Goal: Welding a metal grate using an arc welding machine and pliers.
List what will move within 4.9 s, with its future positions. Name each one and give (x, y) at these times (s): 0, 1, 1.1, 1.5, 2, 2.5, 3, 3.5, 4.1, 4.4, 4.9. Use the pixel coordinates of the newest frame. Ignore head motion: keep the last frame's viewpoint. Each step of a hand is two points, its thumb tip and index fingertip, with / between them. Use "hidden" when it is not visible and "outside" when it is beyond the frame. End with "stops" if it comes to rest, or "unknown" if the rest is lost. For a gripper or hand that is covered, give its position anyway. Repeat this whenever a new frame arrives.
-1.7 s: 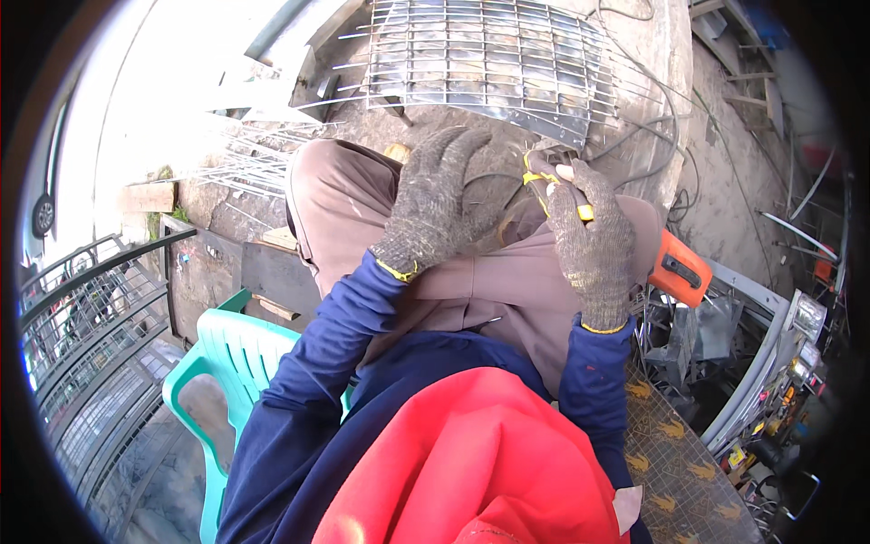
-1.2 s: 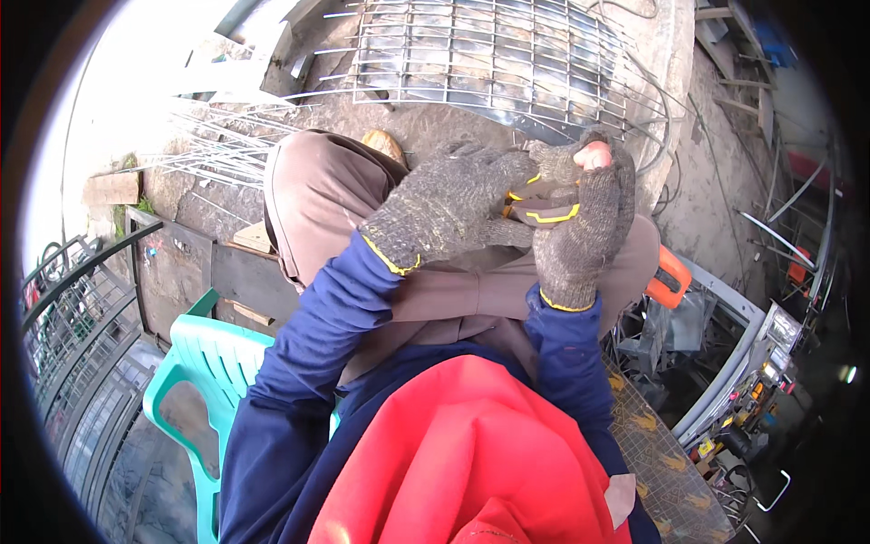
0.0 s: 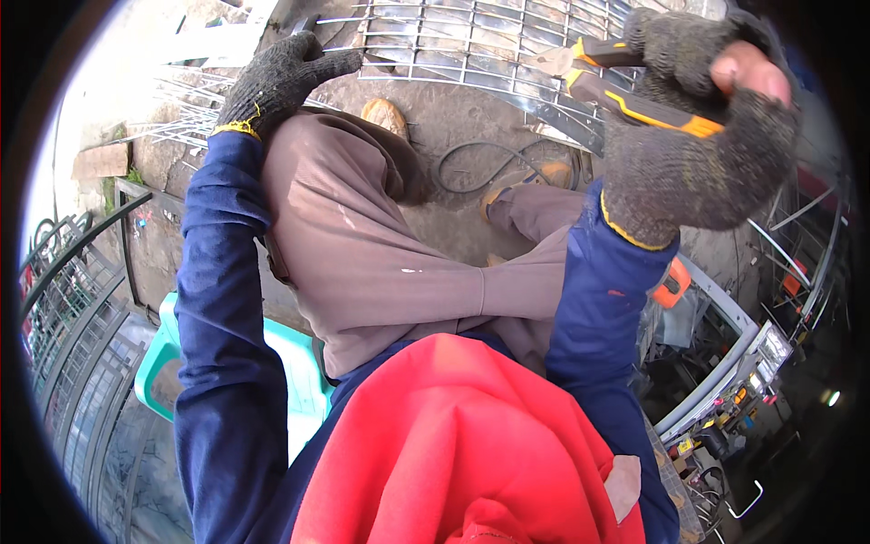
pliers with yellow and grey handles: (605, 79) (560, 80) (548, 82) (572, 72) (541, 60) (532, 67) (534, 76) (524, 84) hidden hidden hidden
left hand: (355, 60)/(317, 64) (366, 33)/(329, 21) (409, 57)/(392, 34) (418, 72)/(435, 53) (426, 78)/(436, 59) (432, 87)/(430, 63) (442, 67)/(446, 31) (436, 123)/(431, 66) (557, 64)/outside (592, 62)/outside (578, 52)/outside
right hand: (745, 80)/(721, 47) (607, 49)/(611, 27) (627, 37)/(612, 12) (609, 34)/(624, 10) outside outside outside outside outside outside outside

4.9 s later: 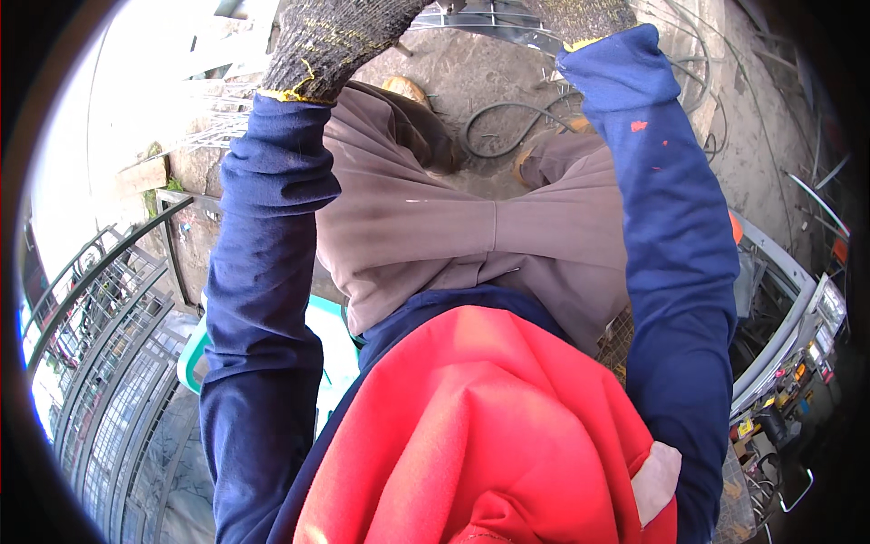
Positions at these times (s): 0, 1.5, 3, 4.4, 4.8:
pliers with yellow and grey handles: hidden outside outside (425, 25) (565, 104)
left hand: outside outside outside (488, 51)/(480, 20) (352, 78)/(341, 47)
right hand: outside outside (606, 93)/(607, 81) (545, 92)/(515, 92) (539, 138)/(523, 113)

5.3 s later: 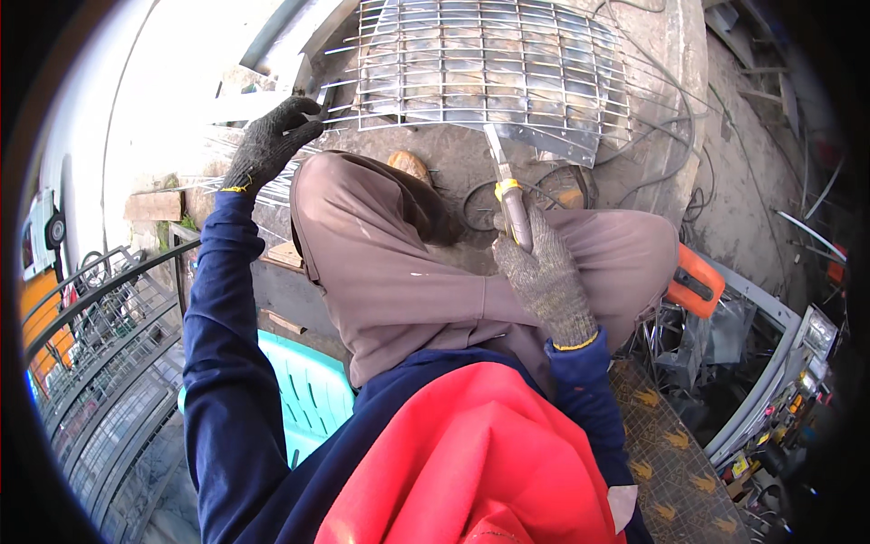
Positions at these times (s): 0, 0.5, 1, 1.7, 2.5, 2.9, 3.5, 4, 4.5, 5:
pliers with yellow and grey handles: (510, 194) (538, 169) (574, 104) (546, 92) (638, 92) (660, 204) (652, 200) (648, 191) (627, 178) (628, 177)
left hand: (319, 127)/(314, 108) (325, 117)/(327, 97) (328, 115)/(330, 101) (328, 111)/(332, 94) (331, 132)/(334, 116) (324, 143)/(328, 129) (322, 145)/(325, 130) (330, 135)/(323, 131) (344, 126)/(332, 126) (349, 120)/(337, 118)
right hand: (502, 243)/(515, 209) (536, 217)/(558, 203) (610, 136)/(590, 104) (566, 103)/(546, 77) (663, 141)/(659, 107) (646, 243)/(665, 216) (640, 235)/(661, 206) (635, 228)/(662, 203) (627, 220)/(648, 193) (627, 217)/(646, 193)

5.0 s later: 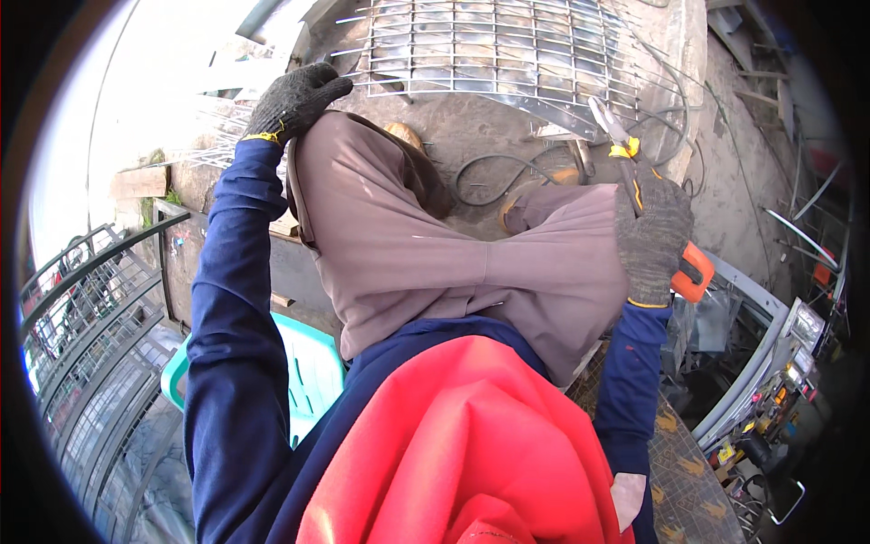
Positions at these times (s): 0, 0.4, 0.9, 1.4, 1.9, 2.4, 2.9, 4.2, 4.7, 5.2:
pliers with yellow and grey handles: (627, 154) (604, 120) (512, 78) hidden hidden hidden hidden hidden hidden hidden
left hand: (348, 85)/(335, 84) (346, 84)/(334, 82) (346, 83)/(334, 81) (351, 82)/(338, 77) (349, 79)/(332, 84) (351, 79)/(337, 72) (345, 81)/(333, 77) (482, 46)/outside (486, 47)/outside (488, 39)/(483, 15)
right hand: (624, 192)/(644, 170) (617, 161)/(631, 133) (502, 61)/(513, 43) unknown

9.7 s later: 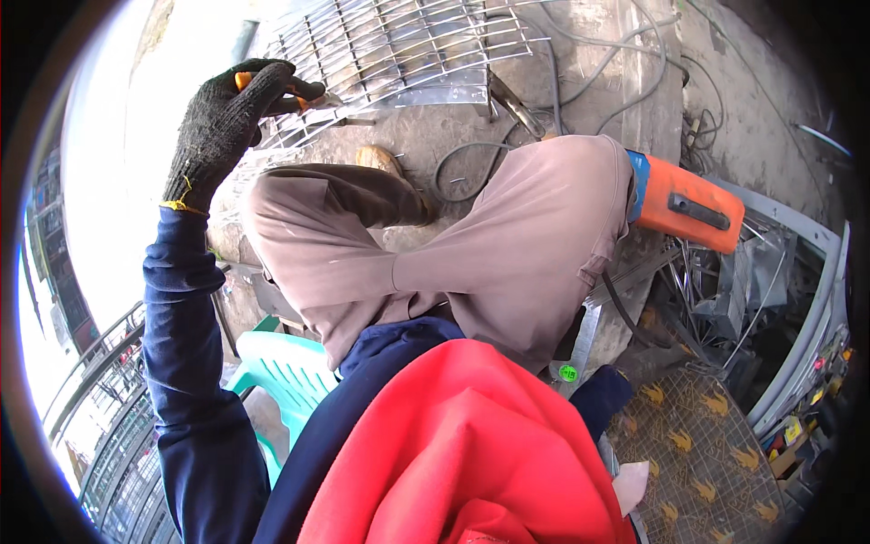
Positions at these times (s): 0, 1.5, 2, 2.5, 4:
electrode holder with welding rod: hidden (652, 179) (675, 169) (687, 122) (671, 133)
right hand: (681, 339)/(676, 331) (624, 230)/(640, 211) (650, 204)/(655, 189) (672, 150)/(669, 166) (661, 159)/(660, 179)

